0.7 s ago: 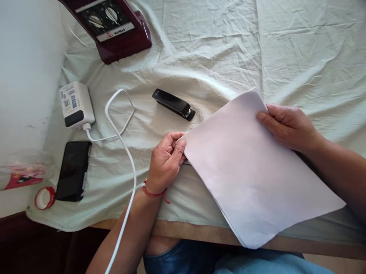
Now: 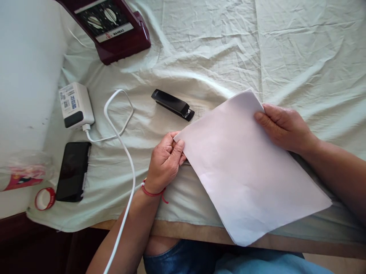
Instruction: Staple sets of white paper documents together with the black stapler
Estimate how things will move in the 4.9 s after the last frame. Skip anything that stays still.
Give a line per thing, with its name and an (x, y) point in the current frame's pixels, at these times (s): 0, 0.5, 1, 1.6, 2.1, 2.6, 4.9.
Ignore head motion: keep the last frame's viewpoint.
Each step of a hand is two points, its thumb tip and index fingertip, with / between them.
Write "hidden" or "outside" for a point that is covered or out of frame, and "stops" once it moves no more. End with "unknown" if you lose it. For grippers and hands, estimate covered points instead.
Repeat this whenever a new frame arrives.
stack of white paper sheets: (250, 167) (261, 172) (260, 172) (266, 173) (269, 170) (257, 163) hidden
black stapler: (173, 105) (173, 105) (174, 105) (188, 113) (189, 112) (187, 109) (186, 108)
left hand: (192, 139)/(187, 138) (166, 133)/(166, 133) (191, 116)/(185, 99) (202, 132)/(192, 103) (191, 128)/(194, 112) (193, 126)/(195, 109) (191, 125)/(194, 106)
right hand: (253, 115)/(271, 125) (248, 115)/(271, 123) (252, 114)/(269, 122) (250, 116)/(268, 126) (261, 111)/(266, 122) (259, 112)/(275, 122) unknown

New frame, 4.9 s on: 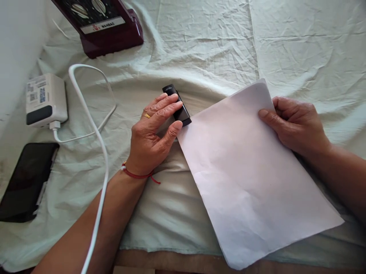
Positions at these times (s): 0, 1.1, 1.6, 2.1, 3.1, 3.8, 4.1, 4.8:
stack of white paper sheets: hidden (262, 182) (262, 182) (261, 179) (263, 182) (265, 188) (264, 190) (264, 191)
left hand: (182, 125)/(186, 105) (189, 137)/(176, 149) (187, 143)/(175, 149) (187, 139)/(177, 144) (180, 146)/(185, 134) (184, 141)/(187, 137) (185, 139)/(189, 138) (187, 142)/(187, 144)

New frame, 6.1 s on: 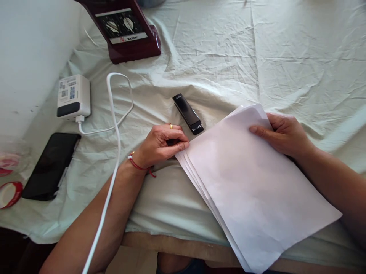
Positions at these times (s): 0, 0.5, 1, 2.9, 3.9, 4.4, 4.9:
stack of white paper sheets: (256, 185) (259, 182) (266, 176) (258, 174) (257, 182) (256, 177) (257, 190)
left hand: (189, 143)/(186, 150) (188, 143)/(184, 149) (187, 146)/(194, 135) (191, 150)/(173, 155) (193, 153)/(177, 153) (193, 148)/(190, 134) (195, 151)/(207, 131)
right hand: (246, 131)/(256, 134) (251, 122)/(257, 126) unknown

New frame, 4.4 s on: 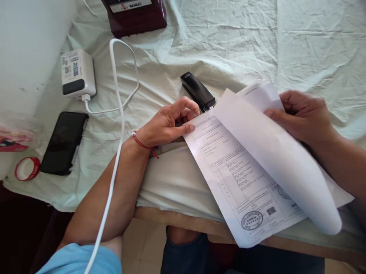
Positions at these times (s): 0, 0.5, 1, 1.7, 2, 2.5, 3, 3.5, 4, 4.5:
stack of white paper sheets: (265, 163) (265, 175) (268, 180) (262, 164) (262, 164) (261, 161) (261, 160) (259, 153) (257, 149) (256, 153)
left hand: (200, 131)/(198, 117) (202, 135)/(216, 114) (202, 139)/(207, 143) (210, 131)/(205, 119) (203, 122)/(197, 129) (204, 125)/(200, 127) (207, 124)/(200, 125) (205, 122)/(201, 121) (206, 124)/(201, 116) (205, 115)/(198, 123)
right hand: (266, 115)/(271, 110) (260, 126)/(261, 117) (256, 127)/(257, 118) (266, 110)/(274, 114) (265, 107)/(281, 117) (268, 108)/(279, 122) (271, 107)/(272, 120) (274, 107)/(283, 122) (275, 109)/(290, 123) (273, 110)/(283, 122)

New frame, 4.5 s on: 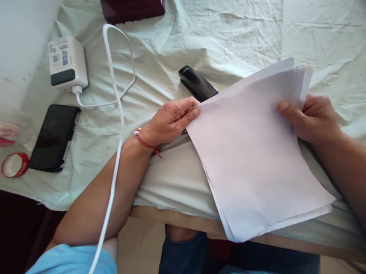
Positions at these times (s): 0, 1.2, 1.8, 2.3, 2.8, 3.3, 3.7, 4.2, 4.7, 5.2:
stack of white paper sheets: (259, 151) (257, 169) (258, 170) (259, 171) (260, 167) (262, 166) (261, 167) (256, 173) stops
left hand: (205, 110)/(198, 119) (203, 123)/(198, 125) (205, 124)/(200, 125) (204, 124)/(199, 125) (205, 124)/(198, 126) (205, 122)/(194, 126) (203, 119)/(196, 126) (204, 122)/(201, 125) (204, 121)/(206, 123) (203, 120)/(204, 123)
right hand: (277, 106)/(286, 119) (272, 105)/(277, 108) (277, 113)/(280, 115) (273, 107)/(274, 112) (266, 103)/(280, 112) (273, 103)/(282, 113) (268, 107)/(278, 113) (270, 112)/(287, 119) (267, 107)/(275, 112) (265, 106)/(267, 101)

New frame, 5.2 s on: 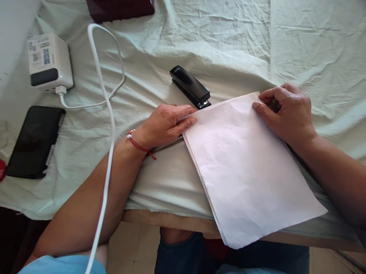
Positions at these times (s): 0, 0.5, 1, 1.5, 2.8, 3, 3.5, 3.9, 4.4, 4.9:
stack of white paper sheets: (249, 169) (249, 170) (248, 171) (253, 171) (252, 159) (255, 160) (250, 159) (252, 162) (251, 154) (268, 154)
left hand: (196, 120)/(198, 123) (195, 121)/(197, 125) (195, 120)/(195, 125) (196, 119)/(196, 124) (194, 116)/(198, 113) (197, 121)/(198, 116) (195, 121)/(197, 116) (195, 116)/(202, 110) (192, 108)/(194, 113) (194, 109)/(209, 88)
right hand: (256, 106)/(258, 101) (253, 108)/(254, 101) (254, 112)/(264, 115) (262, 110)/(275, 111) (255, 116)/(270, 123) (254, 116)/(271, 124) (254, 116)/(272, 124) (258, 110)/(267, 122) (256, 106)/(269, 115) (260, 103)/(266, 110)

